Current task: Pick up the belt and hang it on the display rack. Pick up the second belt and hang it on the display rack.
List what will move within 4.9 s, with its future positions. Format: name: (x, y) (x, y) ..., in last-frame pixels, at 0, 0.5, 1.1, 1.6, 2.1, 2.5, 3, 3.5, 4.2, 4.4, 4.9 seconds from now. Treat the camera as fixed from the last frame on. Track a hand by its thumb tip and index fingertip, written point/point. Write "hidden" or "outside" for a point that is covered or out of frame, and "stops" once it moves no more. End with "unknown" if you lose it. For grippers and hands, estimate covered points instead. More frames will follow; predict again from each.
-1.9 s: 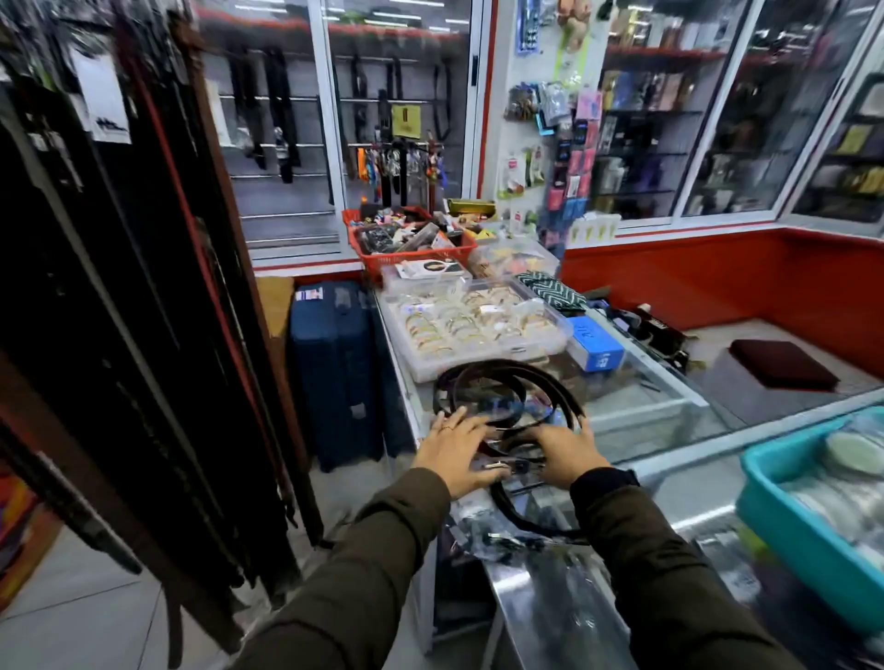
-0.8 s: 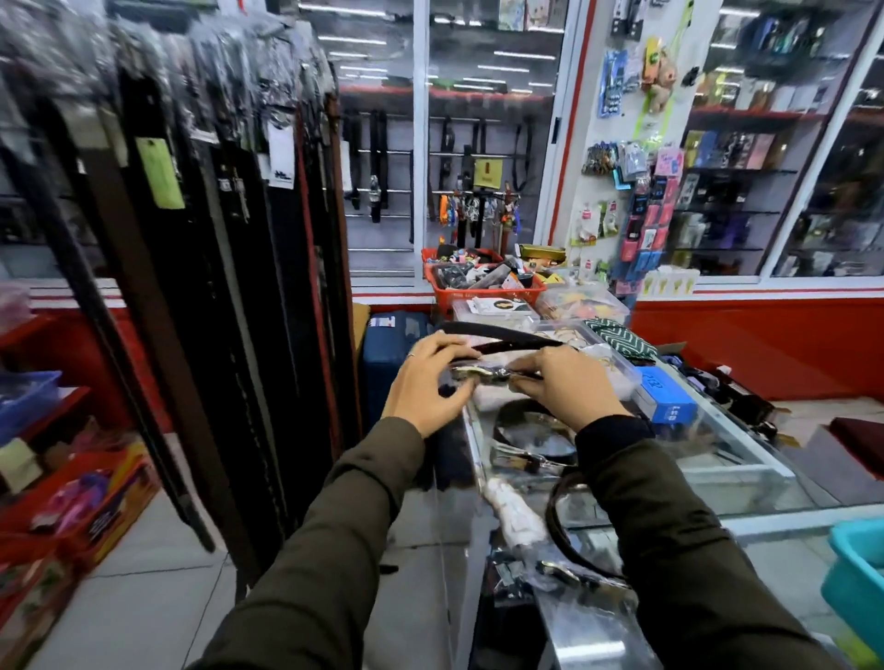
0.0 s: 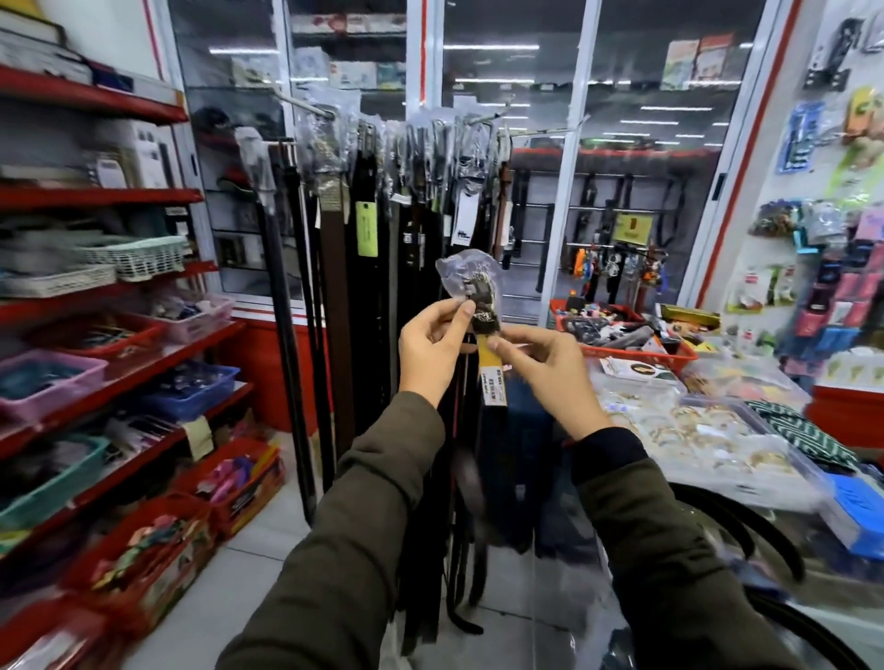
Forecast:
dark belt with wrapped buckle and yellow barcode tag: (474, 456) (387, 408) (293, 335) (298, 334) (334, 343) (326, 342) stops
dark brown belt with silver buckle and yellow-white tag: (808, 629) (808, 629) (808, 629) (808, 629) (808, 629) (808, 629) (808, 629) (808, 629) (772, 643) (767, 668) (559, 542)
left hand: (468, 309)/(469, 305) (364, 251)/(363, 239) (267, 116)/(272, 117) (273, 127)/(275, 137) (301, 163)/(300, 157) (370, 268)/(361, 219) (509, 394)/(502, 354) (718, 598)/(724, 542) outside/(732, 656) (705, 566)/(703, 512) (545, 425)/(533, 415)
right hand: (491, 344)/(490, 334) (381, 264)/(387, 259) (294, 131)/(295, 136) (293, 139)/(296, 145) (343, 177)/(343, 168) (410, 267)/(415, 231) (546, 398)/(559, 361) (776, 636)/(784, 588) outside (720, 597)/(720, 603) (565, 446)/(552, 444)

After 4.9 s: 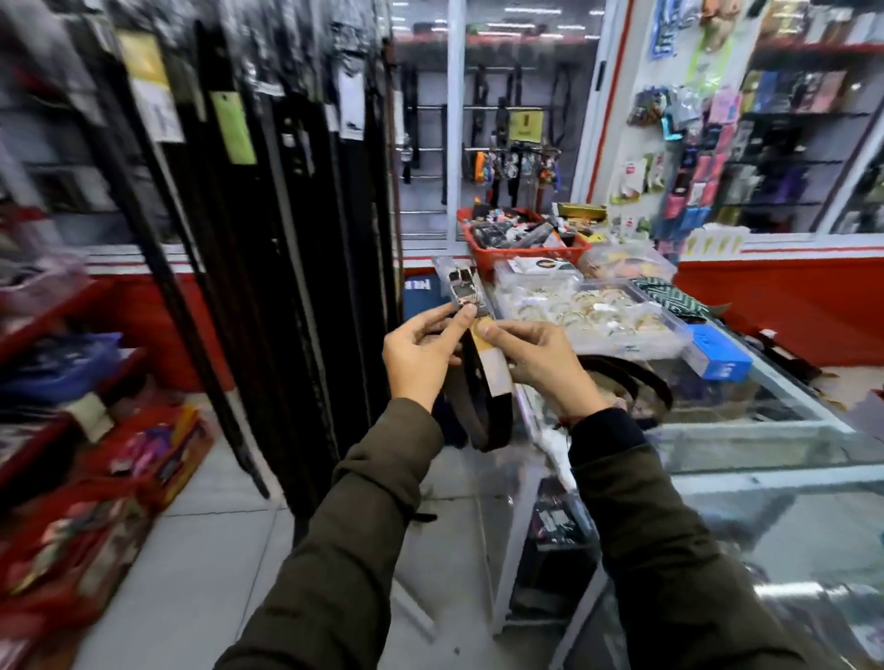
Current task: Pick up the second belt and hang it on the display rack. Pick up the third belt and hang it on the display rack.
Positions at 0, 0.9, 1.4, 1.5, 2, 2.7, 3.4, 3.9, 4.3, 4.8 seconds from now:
dark brown belt with silver buckle and yellow-white tag: (490, 403) (283, 355) (177, 274) (173, 268) (206, 276) (219, 235) stops
black belt with wrapped silver buckle: (628, 387) (628, 387) (628, 387) (628, 387) (628, 387) (628, 387) (628, 387) (616, 370) (600, 376) (541, 385)
left hand: (467, 314)/(455, 309) (216, 150)/(204, 128) outside outside (106, 39)/(100, 23) (362, 268)/(349, 227) (542, 364)/(540, 340) (561, 409)/(574, 393) (544, 410)/(550, 395) (478, 344)/(473, 338)
right hand: (487, 330)/(476, 332) (249, 165)/(248, 154) outside outside (173, 59)/(162, 47) (392, 266)/(394, 232) (586, 377)/(590, 355) (599, 421)/(596, 404) (572, 423)/(574, 418) (502, 362)/(504, 357)

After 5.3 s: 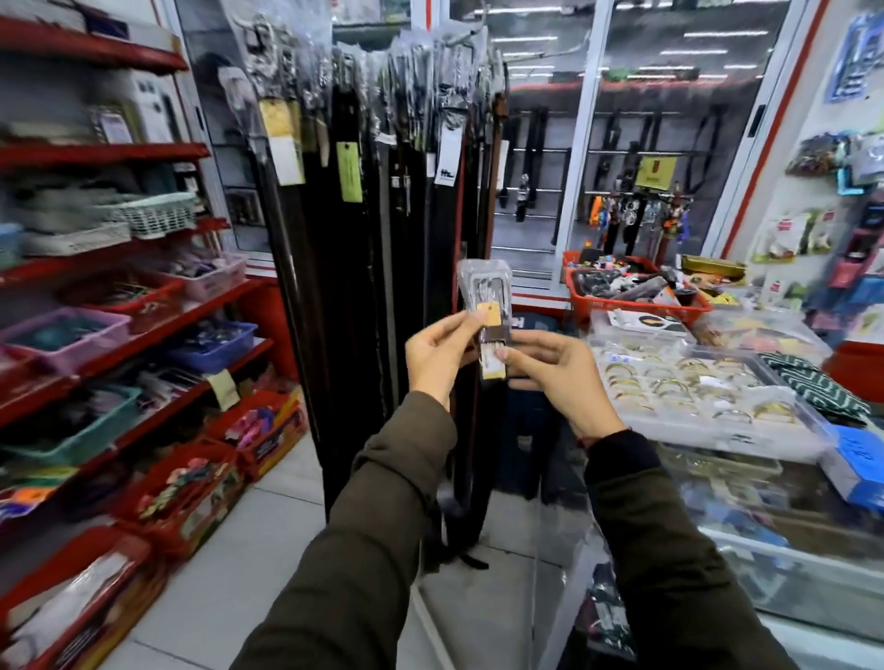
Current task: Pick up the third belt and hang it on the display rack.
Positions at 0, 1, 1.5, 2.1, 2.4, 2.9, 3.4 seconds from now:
black belt with wrapped silver buckle: (486, 442) (490, 252) (478, 267) (449, 249) stops
left hand: (482, 317)/(478, 316) (483, 73)/(476, 74) (468, 97)/(461, 95) (467, 124)/(459, 73) (451, 136)/(439, 92) (253, 116)/(231, 58) (289, 149)/(269, 92)
right hand: (499, 351)/(505, 337) (506, 102)/(514, 81) (487, 120)/(494, 96) (463, 140)/(475, 86) (457, 151)/(470, 87) (322, 179)/(309, 108) (315, 195)/(297, 128)

